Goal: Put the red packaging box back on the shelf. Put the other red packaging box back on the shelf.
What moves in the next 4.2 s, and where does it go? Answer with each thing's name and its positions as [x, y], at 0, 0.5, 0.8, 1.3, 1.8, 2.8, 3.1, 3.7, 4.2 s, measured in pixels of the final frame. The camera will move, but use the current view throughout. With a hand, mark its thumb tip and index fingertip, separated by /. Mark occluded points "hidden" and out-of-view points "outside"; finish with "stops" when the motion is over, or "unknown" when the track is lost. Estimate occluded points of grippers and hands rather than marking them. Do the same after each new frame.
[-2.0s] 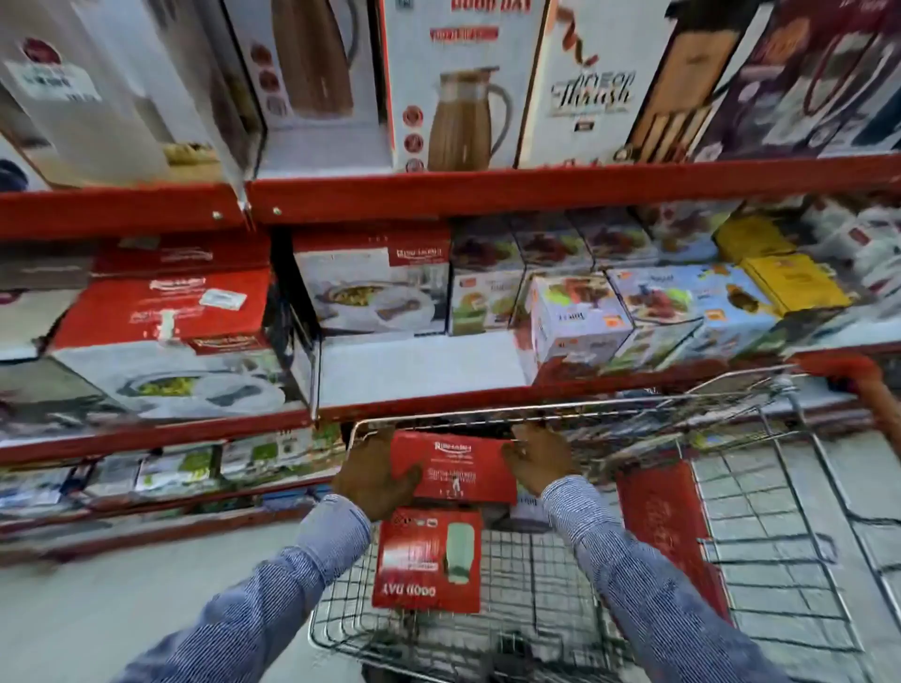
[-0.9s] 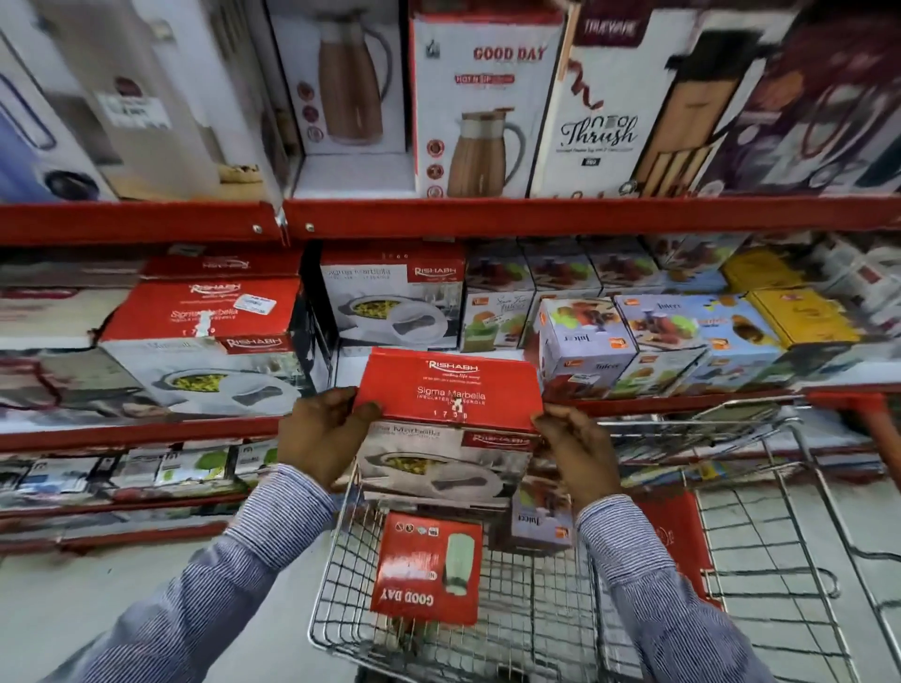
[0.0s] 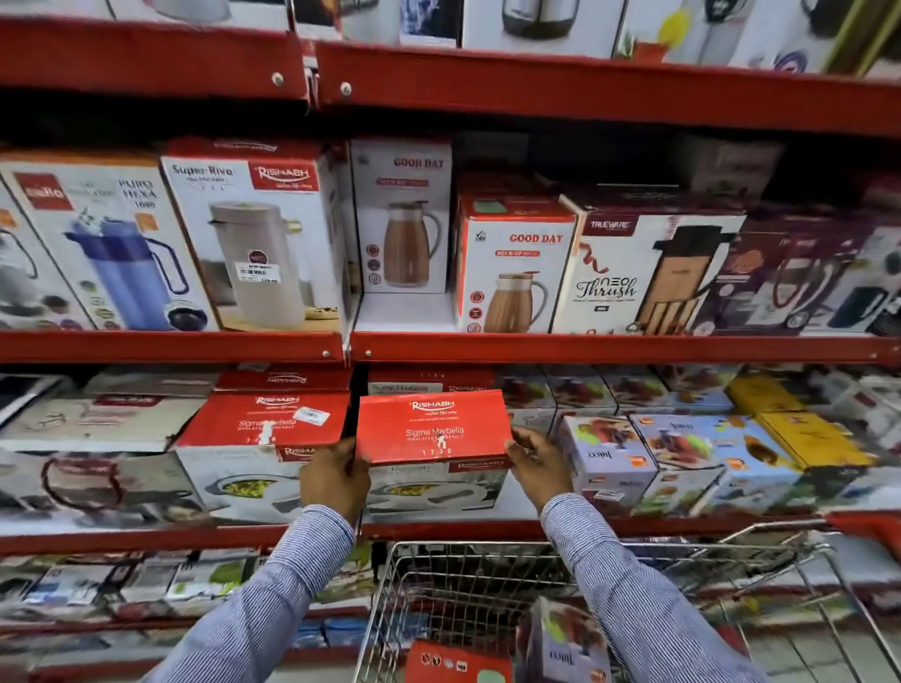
red-topped Good Day flask box: [458, 665] [458, 665] [458, 665] outside [478, 634] [377, 213] [370, 196] [386, 221] [395, 236]
left hand: [366, 457]/[364, 444] [389, 455]/[361, 428] [392, 532]/[367, 500] outside [431, 591]/[427, 604] [289, 188]/[314, 175] [302, 160]/[316, 153] [337, 194]/[356, 179] [366, 198]/[335, 153]
right hand: [502, 443]/[499, 433] [493, 445]/[496, 420] [503, 509]/[513, 483] outside [537, 591]/[520, 595] [503, 176]/[500, 143] [480, 170]/[478, 147] [458, 191]/[463, 180] [444, 198]/[460, 156]

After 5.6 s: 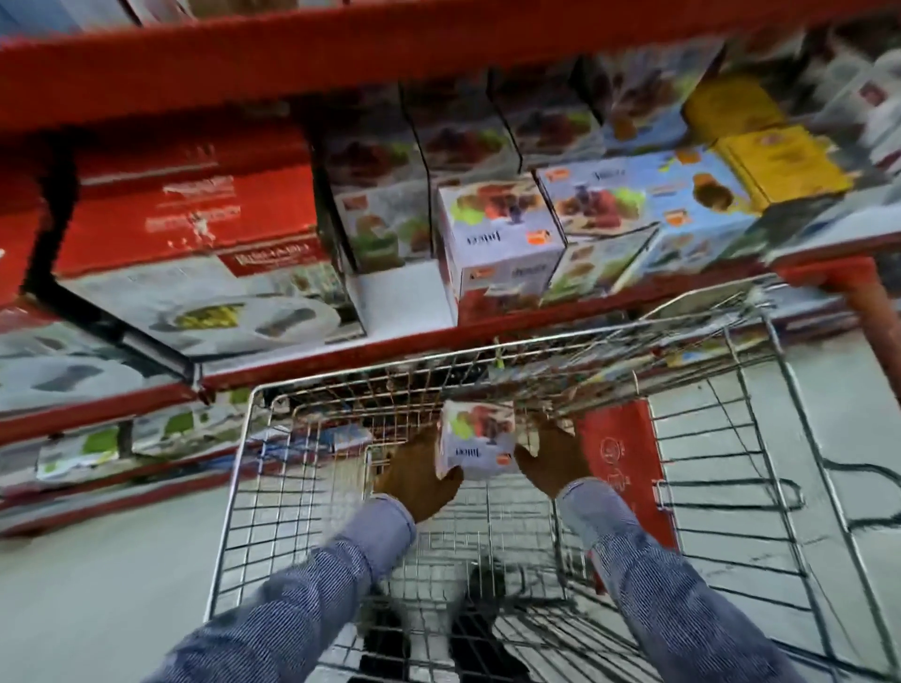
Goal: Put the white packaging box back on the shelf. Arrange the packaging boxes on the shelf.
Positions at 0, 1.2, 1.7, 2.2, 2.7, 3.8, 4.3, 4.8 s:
red and white Rishabh casserole box: [211, 260] [211, 260] [211, 260] [211, 260] [211, 260] [211, 260] [211, 260] [228, 275]
white juicer box: [477, 438] [388, 400] [371, 293] [367, 252] [361, 239] [341, 225] [83, 286] [83, 286]
left hand: [458, 465]/[445, 430] [353, 365]/[350, 386] [362, 320]/[357, 322] [356, 299]/[351, 289] [354, 283]/[354, 286] [344, 273]/[358, 302] [140, 341]/[124, 331] [156, 343]/[133, 321]
right hand: [518, 448]/[531, 418] [476, 342]/[473, 338] [479, 290]/[470, 270] [468, 275]/[459, 254] [456, 263]/[449, 259] [427, 289]/[425, 204] [301, 277]/[336, 211] [320, 308]/[332, 249]

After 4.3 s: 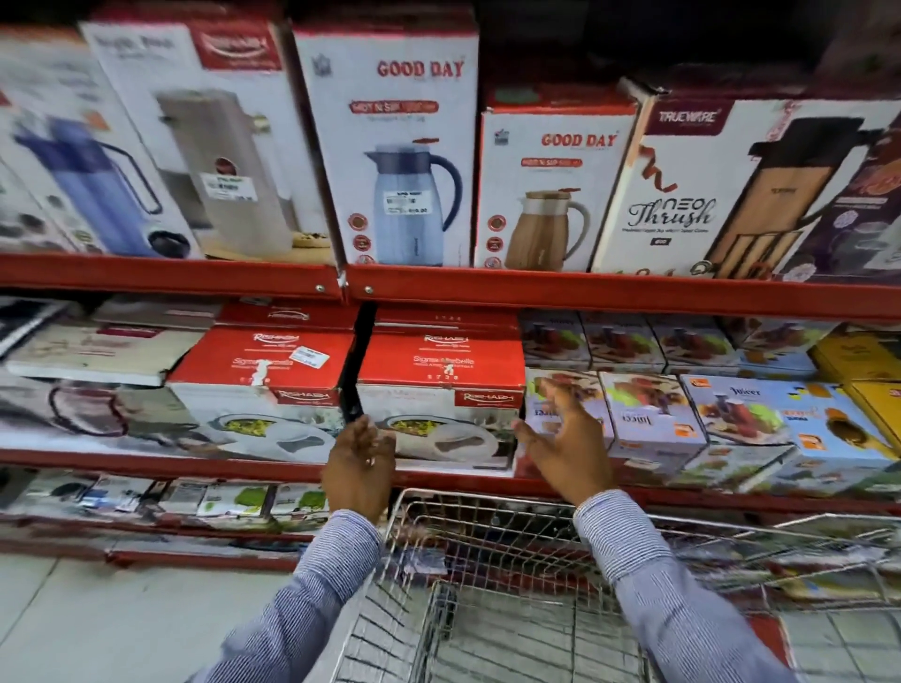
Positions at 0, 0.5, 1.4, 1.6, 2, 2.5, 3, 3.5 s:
left hand: [385, 435]/[371, 424] [381, 437]/[366, 416] [338, 394]/[343, 373] [340, 292]/[333, 267] [349, 257]/[327, 230] [352, 243]/[341, 227] [352, 244]/[340, 235] [358, 239]/[337, 208]
right hand: [513, 421]/[540, 380] [510, 444]/[522, 402] [520, 397]/[529, 362] [463, 306]/[473, 264] [446, 260]/[468, 225] [439, 255]/[465, 229] [440, 257]/[465, 237] [466, 252]/[481, 213]

